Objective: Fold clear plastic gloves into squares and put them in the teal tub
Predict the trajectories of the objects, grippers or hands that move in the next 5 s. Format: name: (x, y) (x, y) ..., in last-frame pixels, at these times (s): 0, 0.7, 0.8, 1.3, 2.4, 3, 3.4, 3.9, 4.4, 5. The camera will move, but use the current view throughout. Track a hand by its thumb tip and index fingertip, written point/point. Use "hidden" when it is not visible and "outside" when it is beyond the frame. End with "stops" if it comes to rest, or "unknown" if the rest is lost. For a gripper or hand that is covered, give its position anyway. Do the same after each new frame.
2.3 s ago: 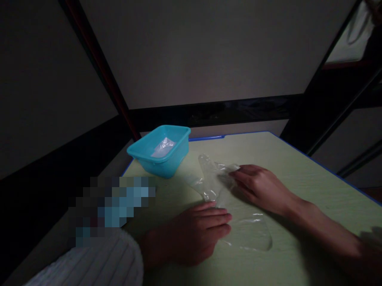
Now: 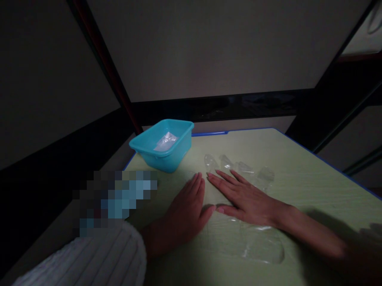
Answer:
clear plastic glove: (234, 211) (234, 210) (234, 210) (234, 208) (227, 215) stops
left hand: (212, 207)/(206, 182) (218, 221)/(202, 178) (218, 222)/(203, 178) (218, 221)/(208, 180) outside/(251, 236) stops
right hand: (216, 212)/(207, 178) (225, 221)/(211, 179) (230, 222)/(213, 179) (249, 228)/(222, 176) (234, 178)/(228, 161) (230, 172)/(233, 164) (233, 165)/(238, 150) (229, 171)/(231, 150) (225, 180)/(216, 175) (218, 167)/(220, 165)

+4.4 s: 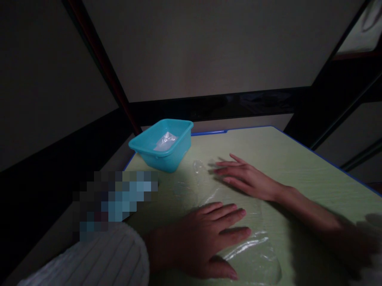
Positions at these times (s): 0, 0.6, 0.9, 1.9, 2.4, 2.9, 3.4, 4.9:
left hand: outside/(252, 234) outside/(252, 234) outside/(253, 234) (242, 283)/(252, 233) (241, 282)/(251, 233) (241, 285)/(251, 234) (242, 285)/(252, 235) (196, 180)/(202, 168)
right hand: (226, 178)/(216, 174) (218, 166)/(220, 164) (212, 164)/(219, 165) (215, 166)/(212, 156) (206, 179)/(200, 163) (196, 183)/(191, 166) (199, 173)/(194, 161) (213, 256)/(185, 216)

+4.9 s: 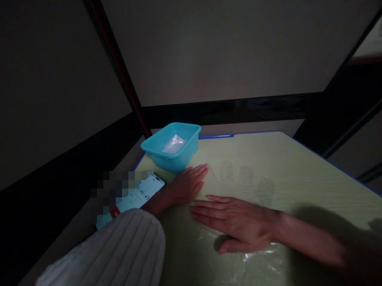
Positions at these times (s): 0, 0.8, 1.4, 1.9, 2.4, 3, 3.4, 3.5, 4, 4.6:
clear plastic glove: (233, 218) (235, 217) (233, 218) (232, 217) (232, 218) (233, 219) (233, 219) (233, 218) (232, 209) (235, 206)
left hand: (203, 183)/(208, 171) (202, 184)/(208, 171) (202, 182)/(207, 169) (235, 203)/(235, 181) (254, 247)/(247, 203) outside/(286, 246) outside outside (268, 270)/(264, 223) (270, 277)/(268, 227)
right hand: (218, 257)/(192, 216) (240, 273)/(200, 238) (235, 179)/(221, 166) (236, 178)/(221, 167) (237, 179)/(221, 167) (237, 178)/(221, 167) (236, 179)/(221, 167) (236, 178)/(221, 167) (241, 174)/(227, 162) (245, 171)/(232, 160)

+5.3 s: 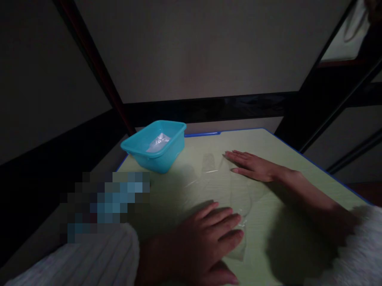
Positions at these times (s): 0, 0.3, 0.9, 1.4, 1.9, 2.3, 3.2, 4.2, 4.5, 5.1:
clear plastic glove: (218, 203) (216, 203) (217, 205) (217, 204) (216, 198) (245, 221) (226, 202) (221, 196) (218, 192) (217, 196)
left hand: outside/(244, 238) outside/(237, 255) (219, 229)/(228, 224) (225, 251)/(231, 215) (218, 230)/(234, 200) (243, 261)/(278, 253) (190, 176)/(190, 164) (208, 197)/(207, 176) (208, 195)/(207, 175) (204, 192)/(203, 172)
right hand: (233, 171)/(223, 156) (242, 169)/(234, 152) (256, 212)/(255, 206) (253, 204)/(256, 203) (243, 181)/(250, 182) (293, 214)/(263, 203) (240, 151)/(241, 150) (224, 180)/(220, 174) (240, 245)/(231, 232) (262, 214)/(252, 222)

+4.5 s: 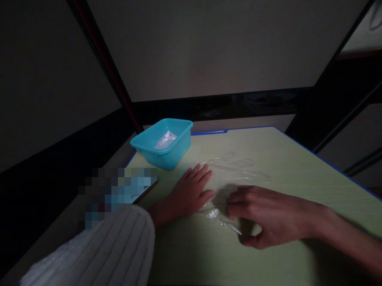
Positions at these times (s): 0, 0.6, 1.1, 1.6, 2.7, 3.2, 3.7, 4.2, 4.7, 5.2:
clear plastic glove: (224, 191) (223, 194) (222, 193) (220, 193) (221, 195) (221, 192) (222, 190) (221, 187) (221, 185) (221, 183)
left hand: (213, 193)/(213, 173) (210, 190)/(209, 170) (234, 247)/(245, 217) (248, 283)/(260, 239) (234, 235)/(235, 202) (221, 227)/(224, 191) (219, 228)/(222, 191) (204, 193)/(208, 193) (202, 197)/(206, 194) (202, 196)/(205, 193)
right hand: (246, 244)/(237, 230) (270, 214)/(259, 221) (241, 190)/(242, 197) (238, 190)/(240, 197) (238, 192)/(242, 199) (264, 263)/(255, 254) unknown

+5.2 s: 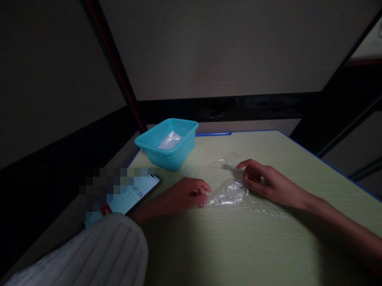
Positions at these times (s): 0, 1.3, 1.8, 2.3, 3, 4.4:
clear plastic glove: (228, 187) (228, 183) (226, 182) (231, 185) (239, 201) (247, 216)
left hand: (208, 199)/(211, 196) (194, 202)/(201, 186) (191, 196)/(200, 179) (222, 246)/(231, 204) outside/(250, 225) (236, 247)/(236, 206)
right hand: (243, 180)/(236, 173) (240, 244)/(214, 198) (241, 219)/(221, 181) (245, 195)/(231, 169) (250, 181)/(240, 162) (242, 168)/(232, 162)

